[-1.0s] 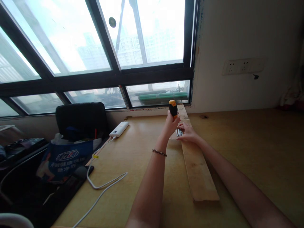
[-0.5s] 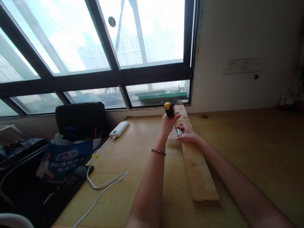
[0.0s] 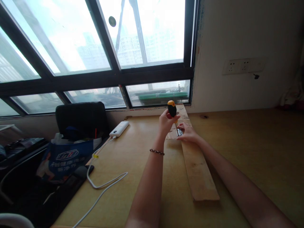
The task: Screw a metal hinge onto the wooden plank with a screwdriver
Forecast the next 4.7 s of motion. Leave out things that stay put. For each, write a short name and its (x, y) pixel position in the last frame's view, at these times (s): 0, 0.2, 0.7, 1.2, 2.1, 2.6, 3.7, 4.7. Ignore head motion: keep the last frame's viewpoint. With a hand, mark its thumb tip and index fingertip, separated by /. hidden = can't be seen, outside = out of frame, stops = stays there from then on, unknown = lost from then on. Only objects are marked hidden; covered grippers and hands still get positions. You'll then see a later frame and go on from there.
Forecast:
black and yellow screwdriver: (173, 114) (172, 114) (170, 115) (169, 115) (168, 114) (168, 115) (153, 115) (155, 116)
left hand: (180, 116)/(175, 114) (178, 116)/(175, 114) (179, 115)/(173, 117) (177, 116)/(169, 117) (173, 116)/(170, 109) (173, 117)/(170, 111) (158, 114)/(153, 111) (161, 116)/(154, 113)
right hand: (177, 139)/(178, 127) (177, 139)/(178, 127) (177, 139)/(178, 128) (177, 139)/(178, 128) (178, 139)/(179, 128) (178, 139)/(178, 128) (178, 139)/(178, 127) (182, 135)/(184, 124)

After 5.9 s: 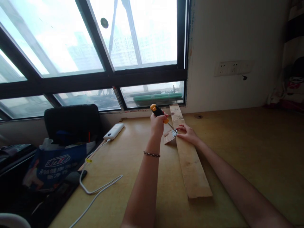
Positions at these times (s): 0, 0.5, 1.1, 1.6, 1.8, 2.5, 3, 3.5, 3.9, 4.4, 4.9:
black and yellow screwdriver: (161, 116) (167, 115) (168, 116) (171, 115) (170, 115) (169, 116) (166, 116) (167, 118) (156, 114) (161, 118) (160, 117)
left hand: (166, 117)/(163, 113) (175, 114)/(167, 111) (174, 115)/(167, 113) (176, 118)/(169, 112) (174, 117)/(170, 112) (177, 114)/(169, 114) (171, 118)/(165, 113) (169, 121)/(170, 115) (159, 118)/(157, 110) (163, 120)/(161, 114) (163, 120)/(161, 114)

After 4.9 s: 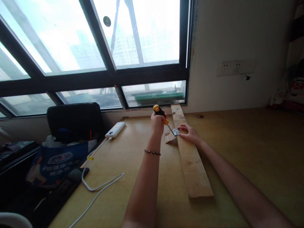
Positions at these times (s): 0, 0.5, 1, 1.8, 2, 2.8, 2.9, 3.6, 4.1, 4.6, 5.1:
black and yellow screwdriver: (162, 117) (166, 116) (157, 112) (242, 206) (239, 192) (233, 163) (232, 164) (230, 165) (236, 166) stops
small wooden piece with metal hinge: (170, 137) (170, 137) (170, 137) (170, 137) (170, 137) (170, 137) (170, 137) (170, 136) (169, 135) (168, 133) (177, 132)
left hand: (165, 119)/(163, 113) (169, 119)/(168, 113) (160, 115)/(157, 108) (236, 208)/(251, 204) (232, 200)/(246, 185) (188, 151)/(188, 146) (182, 148)/(182, 145) (168, 144)/(168, 139) (170, 143)/(168, 137) (175, 143)/(170, 135) (186, 147)/(184, 138)
right hand: (180, 135)/(180, 127) (180, 135)/(180, 127) (180, 135)/(180, 127) (234, 186)/(219, 182) unknown

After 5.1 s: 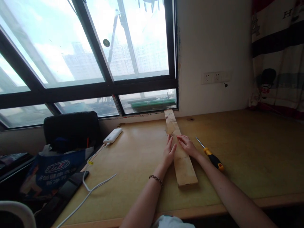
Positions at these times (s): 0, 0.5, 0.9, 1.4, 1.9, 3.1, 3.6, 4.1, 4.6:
small wooden piece with metal hinge: (168, 133) (174, 132) (174, 132) (174, 132) (175, 131) (166, 127) (161, 135) stops
left hand: (176, 145)/(173, 138) (179, 148)/(176, 141) (177, 146)/(176, 140) (174, 146)/(174, 140) (174, 138)/(173, 135) (168, 132)/(168, 131) (161, 138)/(161, 138) (162, 139)/(161, 139) (161, 140)/(159, 141)
right hand: (180, 142)/(177, 137) (180, 141)/(180, 132) (179, 142)/(179, 132) (181, 138)/(182, 131) (185, 134)/(186, 130) unknown

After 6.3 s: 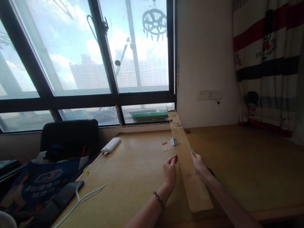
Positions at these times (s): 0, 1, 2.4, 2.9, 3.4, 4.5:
long wooden plank: (185, 156) (213, 124) (211, 123) stops
small wooden piece with metal hinge: (167, 146) (198, 121) stops
left hand: (176, 158)/(179, 156) (210, 133)/(211, 131) (173, 150)/(173, 148) unknown
right hand: (191, 152)/(190, 158) (219, 127)/(218, 132) (215, 132)/(224, 129) (169, 154)/(170, 150) (169, 154)/(169, 149) (169, 151)/(169, 147)

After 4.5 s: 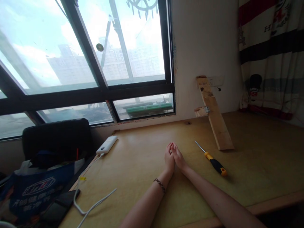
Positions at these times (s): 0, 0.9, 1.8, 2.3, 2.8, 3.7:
left hand: (175, 148)/(174, 144) (175, 148)/(174, 144) (174, 149)/(172, 144) (172, 150)/(172, 144) (171, 148)/(177, 149) (172, 150)/(177, 152)
right hand: (172, 147)/(171, 142) (172, 148)/(171, 143) (171, 151)/(168, 144) (170, 152)/(165, 145) stops

